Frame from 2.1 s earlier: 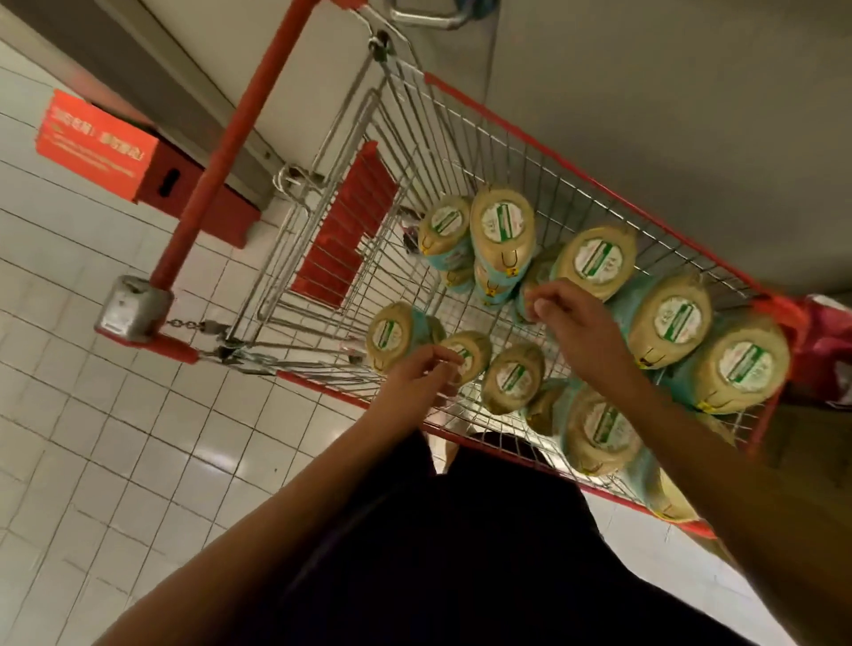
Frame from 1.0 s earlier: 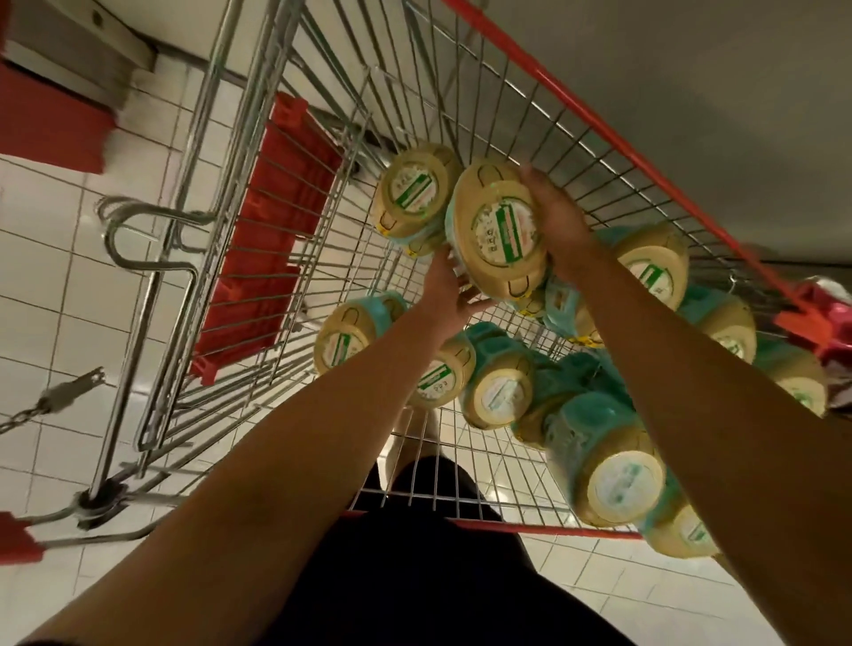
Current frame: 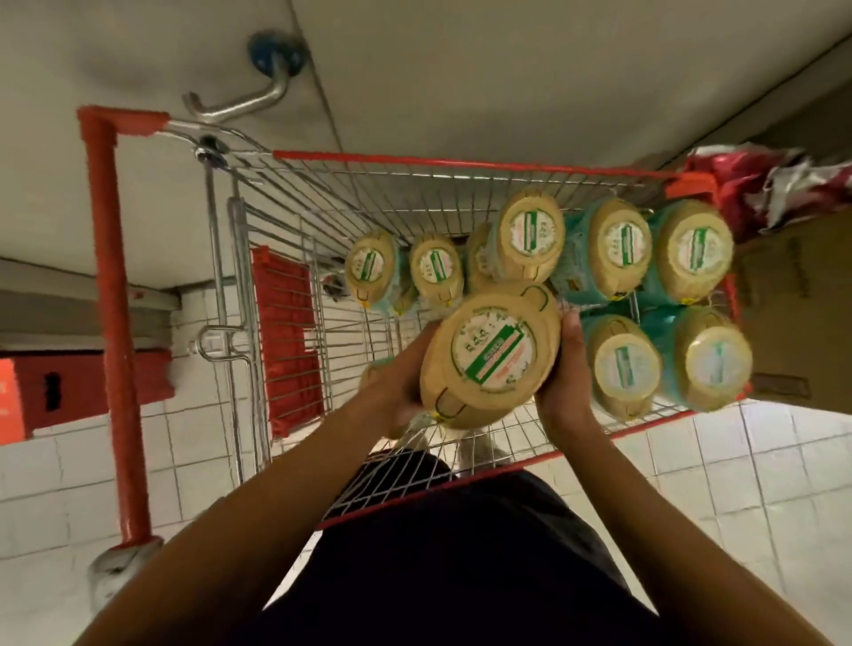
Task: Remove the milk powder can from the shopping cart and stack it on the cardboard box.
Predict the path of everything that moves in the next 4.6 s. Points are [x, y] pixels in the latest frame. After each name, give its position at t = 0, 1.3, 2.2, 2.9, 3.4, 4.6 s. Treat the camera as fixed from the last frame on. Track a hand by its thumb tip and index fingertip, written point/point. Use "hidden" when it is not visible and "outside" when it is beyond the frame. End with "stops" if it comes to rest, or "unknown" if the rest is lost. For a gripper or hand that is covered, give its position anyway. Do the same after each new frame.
teal milk powder can with gold lid: [490, 354] outside outside outside outside outside
left hand: [449, 321]/[473, 335] outside outside outside outside outside
right hand: [560, 307]/[517, 302] outside outside outside outside outside

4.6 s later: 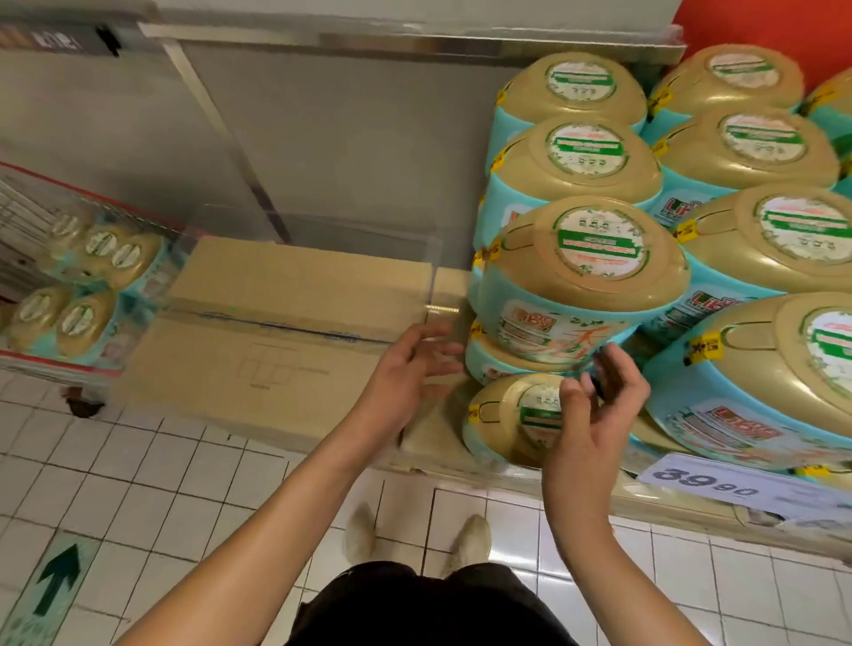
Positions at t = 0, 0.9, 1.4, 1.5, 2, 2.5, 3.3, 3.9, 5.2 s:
teal milk powder can with gold lid: hidden [77, 235] [77, 235] [77, 235] [77, 235] [77, 235] [76, 229] [46, 223] outside
left hand: [438, 358]/[450, 331] outside outside outside outside outside [73, 269]/[70, 259] [50, 236]/[80, 250] outside
right hand: [569, 381]/[603, 345] outside outside outside outside outside [75, 200]/[77, 202] [41, 191]/[47, 189] outside

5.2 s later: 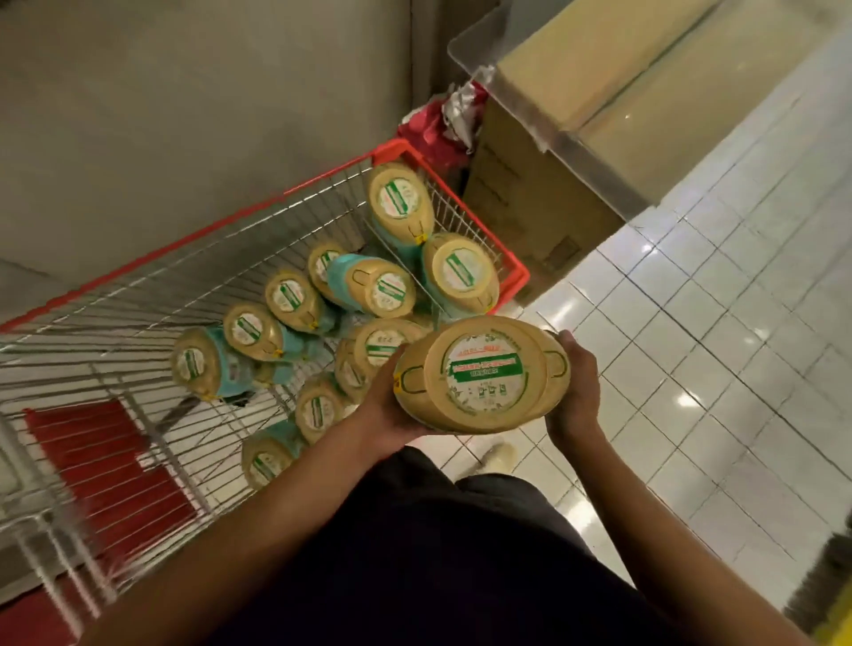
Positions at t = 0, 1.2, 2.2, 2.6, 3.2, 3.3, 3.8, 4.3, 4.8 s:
teal milk powder can with gold lid: [481, 376] outside outside outside outside outside outside hidden hidden
left hand: [423, 350]/[459, 363] outside outside outside outside outside outside outside outside
right hand: [552, 340]/[534, 363] outside outside outside outside outside outside outside outside

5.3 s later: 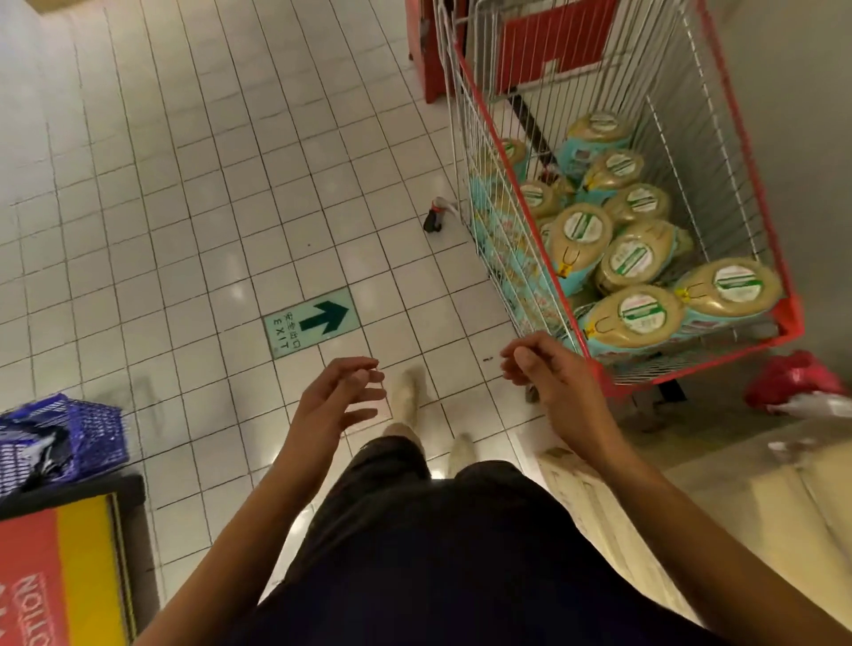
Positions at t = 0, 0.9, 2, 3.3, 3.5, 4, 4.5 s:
teal milk powder can with gold lid: [640, 256] [640, 256] [663, 223] [686, 354] [644, 484] outside outside
left hand: [358, 374]/[378, 367] [620, 145]/[620, 158] [646, 218]/[644, 232] [708, 300]/[676, 341] [676, 414]/[640, 448] outside outside
right hand: [520, 352]/[504, 357] [687, 192]/[671, 199] [690, 194]/[680, 198] [683, 353]/[713, 368] [636, 493]/[669, 519] outside outside

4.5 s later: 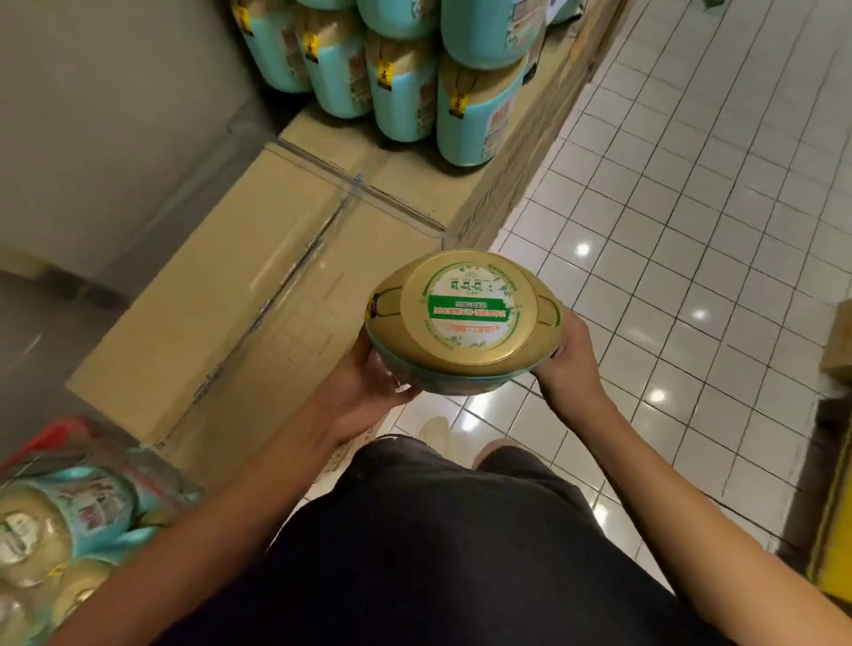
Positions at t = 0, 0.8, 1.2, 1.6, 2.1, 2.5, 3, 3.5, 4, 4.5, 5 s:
teal milk powder can with gold lid: [465, 321] [366, 194] [357, 148] [307, 124] [233, 89] [216, 86] [212, 89] [212, 89] [212, 89] hidden hidden
left hand: [378, 328]/[412, 328] [317, 245]/[334, 241] [314, 195]/[325, 204] [260, 165]/[278, 179] [187, 127]/[220, 133] [170, 119]/[198, 140] [181, 133]/[190, 155] [262, 222]/[273, 218] [425, 478]/[426, 461] outside outside
right hand: [497, 332]/[498, 304] [395, 171]/[372, 145] [400, 141]/[383, 124] [337, 136]/[331, 130] [258, 97]/[261, 93] [239, 93]/[243, 88] [300, 131]/[303, 113] [382, 188]/[364, 182] [490, 311]/[481, 323] [443, 613]/[439, 642] outside

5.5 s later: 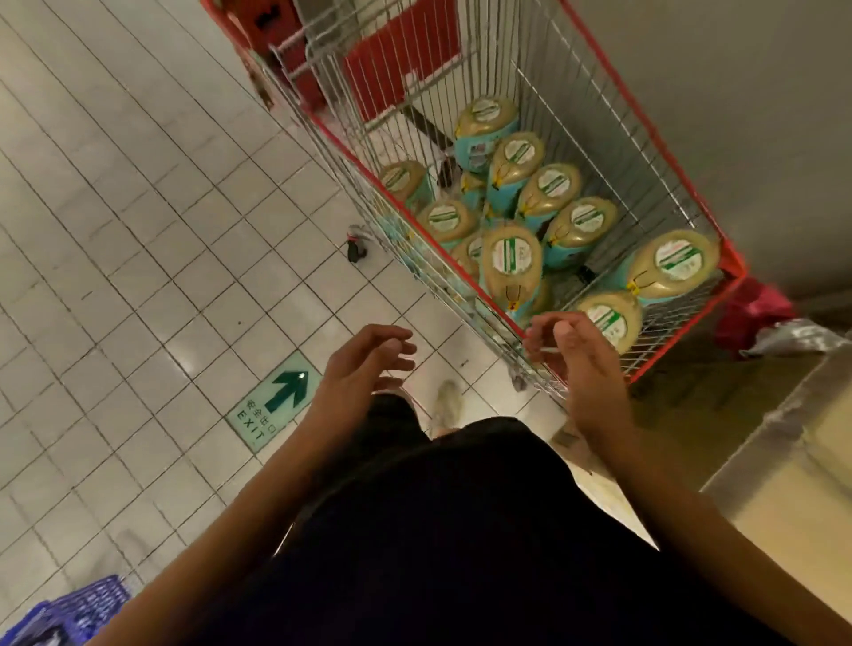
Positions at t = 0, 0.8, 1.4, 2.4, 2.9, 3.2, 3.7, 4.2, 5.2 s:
teal milk powder can with gold lid: [511, 268] [511, 268] [532, 271] [586, 163] [581, 225] [603, 380] outside outside outside
left hand: [393, 343]/[411, 337] [485, 237]/[493, 239] [514, 255]/[514, 268] [526, 170]/[562, 176] [556, 198]/[574, 224] unknown
right hand: [557, 326]/[533, 331] [512, 188]/[508, 194] [559, 233]/[552, 253] [659, 177]/[644, 177] [662, 265]/[624, 254] unknown

